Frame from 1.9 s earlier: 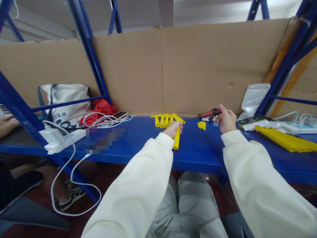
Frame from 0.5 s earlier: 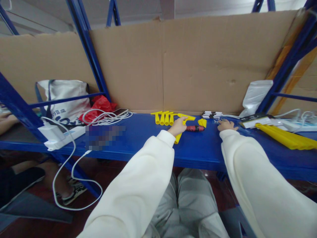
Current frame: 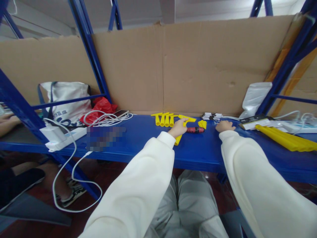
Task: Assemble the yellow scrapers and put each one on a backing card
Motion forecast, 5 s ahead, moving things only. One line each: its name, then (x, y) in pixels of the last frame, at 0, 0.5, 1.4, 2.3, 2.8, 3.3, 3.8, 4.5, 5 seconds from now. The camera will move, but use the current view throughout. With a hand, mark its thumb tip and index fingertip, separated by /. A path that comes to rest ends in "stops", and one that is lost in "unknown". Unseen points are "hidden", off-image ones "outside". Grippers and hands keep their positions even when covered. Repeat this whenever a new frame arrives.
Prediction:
yellow scraper: (181, 130) (182, 130) (186, 126) (188, 123) (182, 129) (183, 129) (183, 129) (183, 131) (186, 130)
left hand: (185, 127)/(189, 118) (185, 128)/(190, 119) (187, 129)/(194, 121) (184, 128)/(193, 119) (185, 128)/(185, 117) (186, 128)/(186, 118) (186, 128)/(186, 118) (187, 128)/(186, 117) (191, 126)/(190, 117)
right hand: (217, 125)/(218, 124) (203, 118)/(202, 120) (194, 121)/(196, 121) (194, 116)/(194, 121) (221, 125)/(218, 121) (220, 126)/(217, 122) (221, 124)/(219, 123) (218, 125)/(218, 124) (195, 116)/(198, 119)

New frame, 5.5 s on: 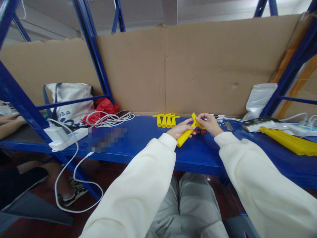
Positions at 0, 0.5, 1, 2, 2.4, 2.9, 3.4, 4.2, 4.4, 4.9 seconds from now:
yellow scraper: (188, 131) (188, 131) (188, 132) (182, 129) stops
red and black screwdriver: (195, 132) (195, 132) (195, 132) (193, 131) (196, 122) (209, 114) stops
left hand: (196, 128)/(195, 118) (195, 128)/(195, 118) (195, 128)/(195, 119) (185, 124)/(182, 116) (184, 123)/(181, 117) (185, 127)/(183, 119) stops
right hand: (194, 117)/(198, 119) (195, 116)/(198, 118) (194, 117)/(198, 119) (197, 134)/(201, 133) (200, 116)/(205, 120) (224, 102)/(224, 109) (224, 102)/(224, 109) (223, 100)/(221, 108) stops

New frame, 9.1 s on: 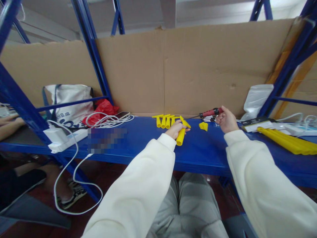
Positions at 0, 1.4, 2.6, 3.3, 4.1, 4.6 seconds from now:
red and black screwdriver: (208, 113) (208, 114) (208, 121) (209, 132) (206, 131) (206, 131)
right hand: (220, 103)/(223, 112) (219, 102)/(220, 110) (216, 109)/(223, 115) (219, 129)/(218, 130) unknown

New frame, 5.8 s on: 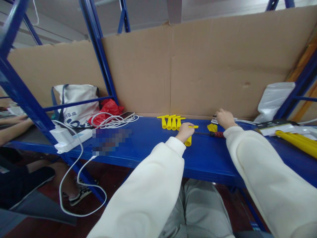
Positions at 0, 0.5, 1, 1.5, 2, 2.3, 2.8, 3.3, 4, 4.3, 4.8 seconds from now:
yellow scraper: (189, 137) (190, 135) (190, 135) (190, 135) (190, 135) (189, 133) (183, 125) (174, 122) (184, 120) (196, 127) (203, 134)
black and white backing card: (216, 116) (196, 119) (198, 117) (196, 116) (197, 118) (200, 113) (203, 113) (203, 118) (200, 121) (197, 121) (198, 118)
left hand: (192, 130)/(195, 126) (192, 117)/(197, 119) (188, 121)/(193, 120) (188, 125)/(191, 122) (194, 132)/(191, 127) (192, 131)/(192, 128) (184, 119)/(181, 118) (174, 118)/(171, 117) (183, 115)/(181, 118) (191, 118)/(187, 118) (188, 118)/(186, 118)
right hand: (218, 114)/(216, 116) (199, 119)/(194, 119) (208, 118)/(207, 116) (205, 120)/(204, 118) (206, 121)/(208, 123) (209, 118)/(211, 120) (208, 117)/(214, 120) (207, 122)/(216, 125) (204, 123)/(211, 127) (202, 124)/(208, 127) (204, 120)/(209, 124)

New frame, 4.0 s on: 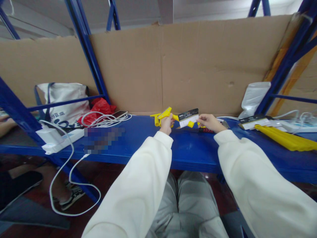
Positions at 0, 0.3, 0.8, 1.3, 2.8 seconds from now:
yellow scraper: (174, 117) (185, 123) (191, 129) (193, 130) (194, 133)
black and white backing card: (189, 118) (186, 118) (187, 114) (186, 114) (182, 119)
left hand: (173, 112)/(171, 115) (181, 115)/(178, 116) (178, 115)/(177, 116) (178, 112)/(181, 113) (178, 117)/(176, 113)
right hand: (192, 119)/(198, 123) (190, 120)/(196, 122) (192, 117)/(196, 120) (193, 116)/(196, 118) (186, 128)/(180, 127)

